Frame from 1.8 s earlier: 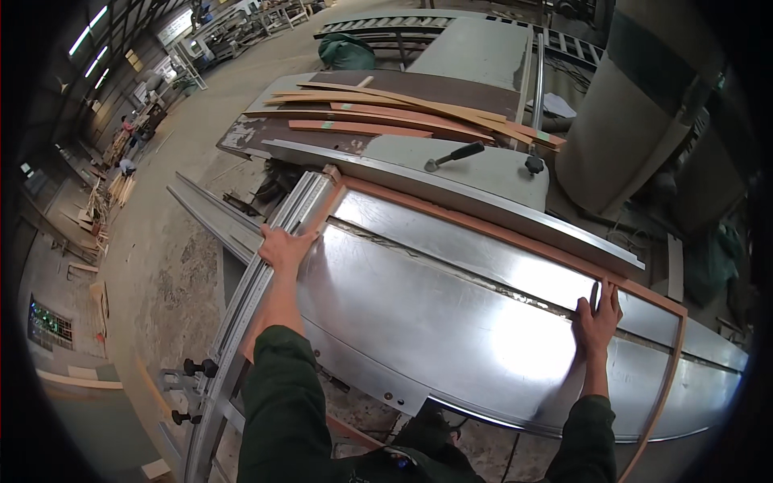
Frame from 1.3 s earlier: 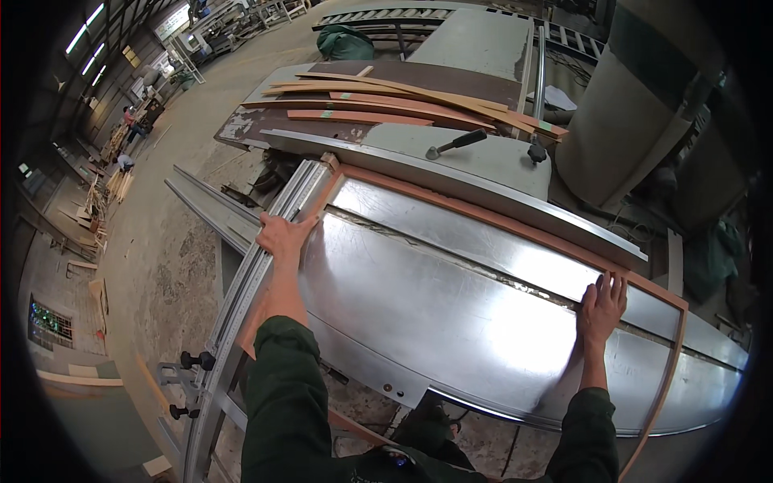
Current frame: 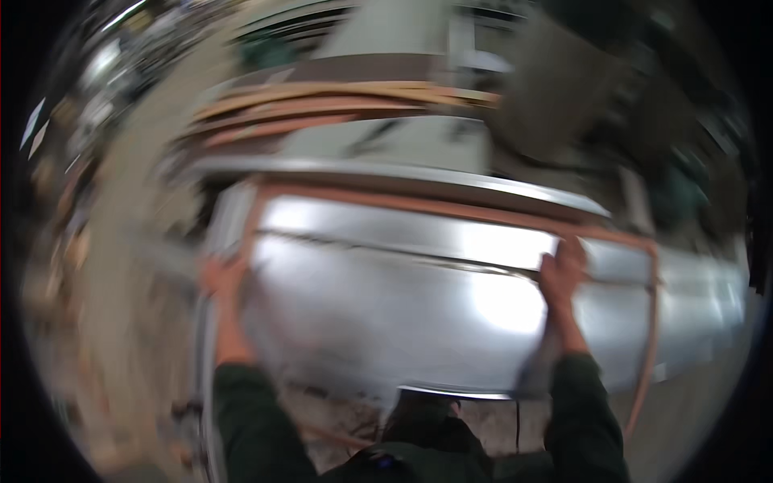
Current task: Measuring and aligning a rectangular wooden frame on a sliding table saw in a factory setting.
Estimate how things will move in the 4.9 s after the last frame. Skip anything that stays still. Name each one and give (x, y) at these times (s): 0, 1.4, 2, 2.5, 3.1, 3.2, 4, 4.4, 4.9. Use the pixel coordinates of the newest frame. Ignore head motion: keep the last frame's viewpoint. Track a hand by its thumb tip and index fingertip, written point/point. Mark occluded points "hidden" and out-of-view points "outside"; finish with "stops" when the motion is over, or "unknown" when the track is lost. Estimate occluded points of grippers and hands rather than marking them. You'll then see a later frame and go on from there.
rectangular wooden frame: (465, 211) (450, 202) (454, 203) (468, 207) (426, 201) (421, 199) (377, 194) (364, 191) (345, 189)
metal sliding saw table with crosscut fence: (435, 296) (418, 294) (425, 291) (450, 300) (399, 292) (394, 291) (358, 284) (342, 282) (325, 276)
left hand: (248, 263)/(216, 260) (250, 251)/(224, 258) (247, 248)/(221, 254) (240, 247)/(213, 251) (236, 246)/(215, 253) (233, 245)/(213, 252) (215, 240)/(194, 246) (208, 237)/(187, 243) (200, 235)/(180, 241)
right hand: (549, 257)/(563, 236) (537, 252)/(552, 226) (531, 253)/(550, 226) (522, 250)/(548, 225) (514, 249)/(536, 223) (510, 249)/(532, 222) (474, 243)/(497, 215) (458, 240)/(482, 211) (434, 237)/(459, 207)

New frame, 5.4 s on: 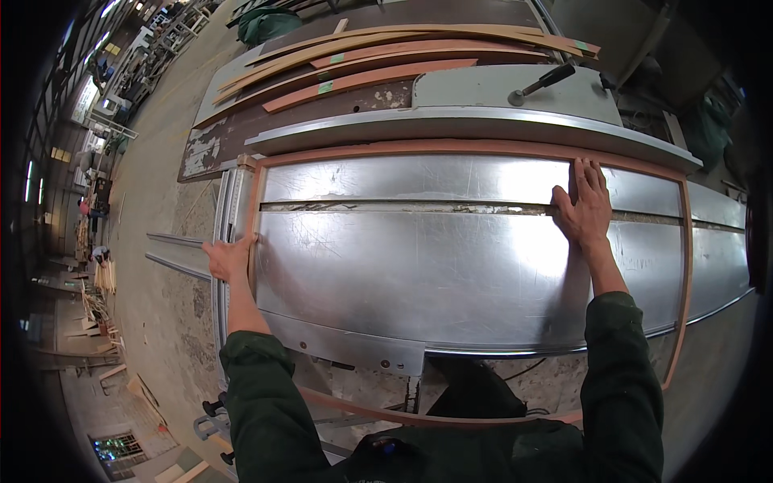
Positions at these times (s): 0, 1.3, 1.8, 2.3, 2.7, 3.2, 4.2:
rectangular wooden frame: (471, 146) (426, 147) (424, 148) (419, 149) (390, 150) (365, 152) (329, 155)
metal sliding saw table with crosscut fence: (459, 254) (417, 252) (417, 252) (414, 252) (385, 252) (361, 250) (326, 249)
left hand: (255, 238)/(228, 250) (227, 237)/(204, 249) (215, 236)/(192, 245) (208, 235)/(185, 241) (203, 236)/(180, 242) (196, 236)/(172, 238) (181, 232)/(161, 236)
right hand: (560, 189)/(581, 158) (504, 188)/(530, 156) (476, 188)/(501, 155) (446, 189)/(474, 155) (431, 189)/(457, 153) (408, 188)/(435, 152) (355, 188)/(380, 154)

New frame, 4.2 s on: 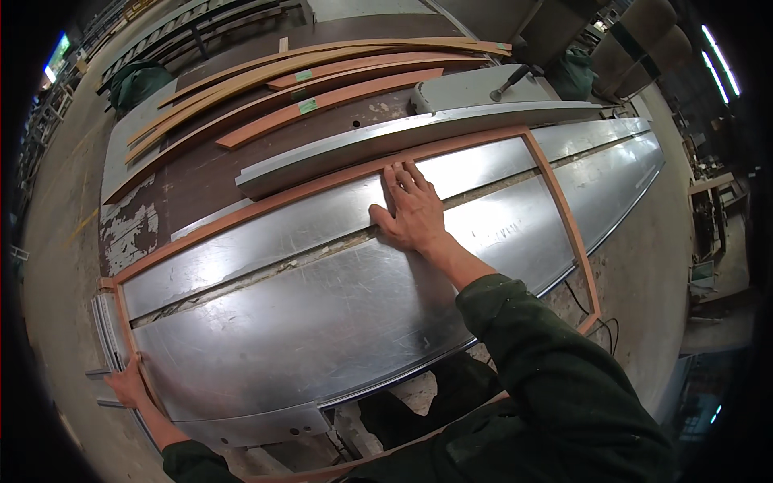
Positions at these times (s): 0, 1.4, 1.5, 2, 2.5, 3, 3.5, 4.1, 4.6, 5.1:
rectangular wooden frame: (316, 186) (311, 187) (310, 187) (309, 188) (295, 194) (274, 201) (251, 211) (218, 224) (201, 231) (195, 229)
metal sliding saw table with crosscut fence: (350, 290) (347, 285) (348, 285) (342, 286) (330, 291) (311, 298) (292, 306) (266, 314) (255, 317) (162, 376)
left hand: (132, 357)/(109, 371) (121, 358)/(101, 373) (120, 359)/(101, 372) (118, 359)/(101, 372) (115, 360)/(98, 372) (116, 359)/(87, 376) (104, 361)/(95, 381) (98, 358)/(92, 378) (90, 360)/(89, 376) (120, 404)/(116, 406)
right hand: (376, 208)/(391, 165) (515, 177)/(525, 161) (529, 182)/(534, 170) (527, 182)/(530, 173) (517, 188)/(520, 178) (501, 194)/(505, 184) (482, 202)/(487, 190) (456, 215)/(460, 202) (435, 227)/(440, 209) (409, 235)/(419, 214)

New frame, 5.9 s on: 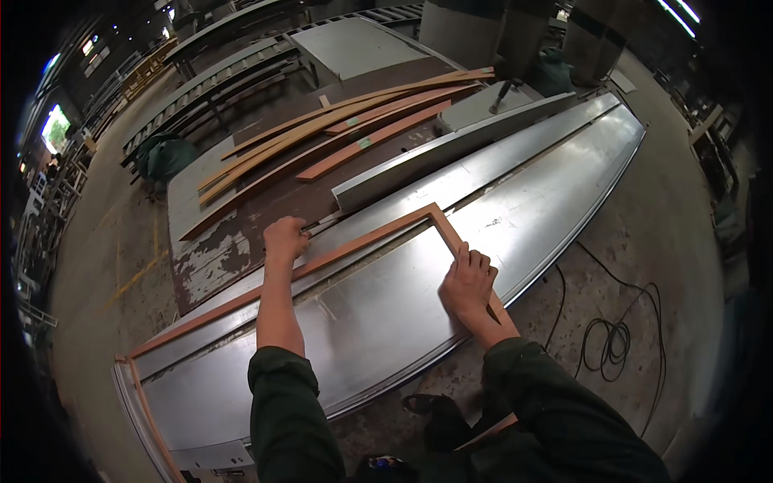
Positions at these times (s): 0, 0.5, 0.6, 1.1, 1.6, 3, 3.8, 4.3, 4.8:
rectangular wooden frame: (308, 267) (272, 286) (263, 289) (283, 280) (300, 273) (259, 274) (305, 311) (324, 296) (421, 271)
metal sliding saw table with crosscut fence: (356, 320) (356, 320) (356, 320) (356, 320) (356, 320) (356, 320) (356, 320) (334, 327) (397, 297)
thin dark wooden offcut strip: (316, 225) (362, 164) (305, 189) (347, 184) (356, 184) hidden hidden hidden hidden
left hand: (307, 232)/(303, 225) (163, 236)/(164, 241) (93, 246)/(97, 253) (320, 218)/(299, 194) (309, 186)/(307, 183) outside (325, 482)/outside outside (403, 477)/outside
right hand: (457, 266)/(468, 245) (459, 266)/(469, 246) (458, 262)/(467, 241) (453, 268)/(467, 245) (449, 273)/(465, 248) (476, 289)/(488, 259) (551, 324)/(545, 296) (574, 295)/(564, 276) (607, 256)/(599, 245)

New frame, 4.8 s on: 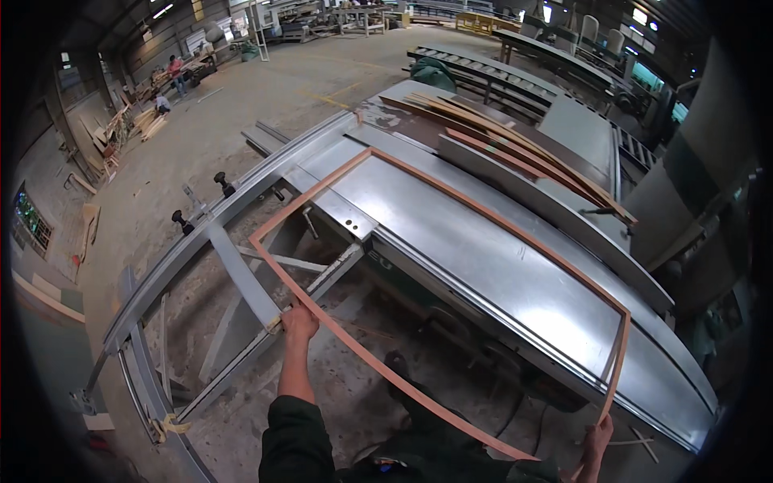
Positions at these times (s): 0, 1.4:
rectangular wooden frame: (513, 229) (396, 386)
metal sliding saw table with crosscut fence: (483, 248) (576, 330)
left hand: (317, 316)/(303, 298) outside
right hand: (591, 424)/(597, 412) (596, 329)/(588, 306)

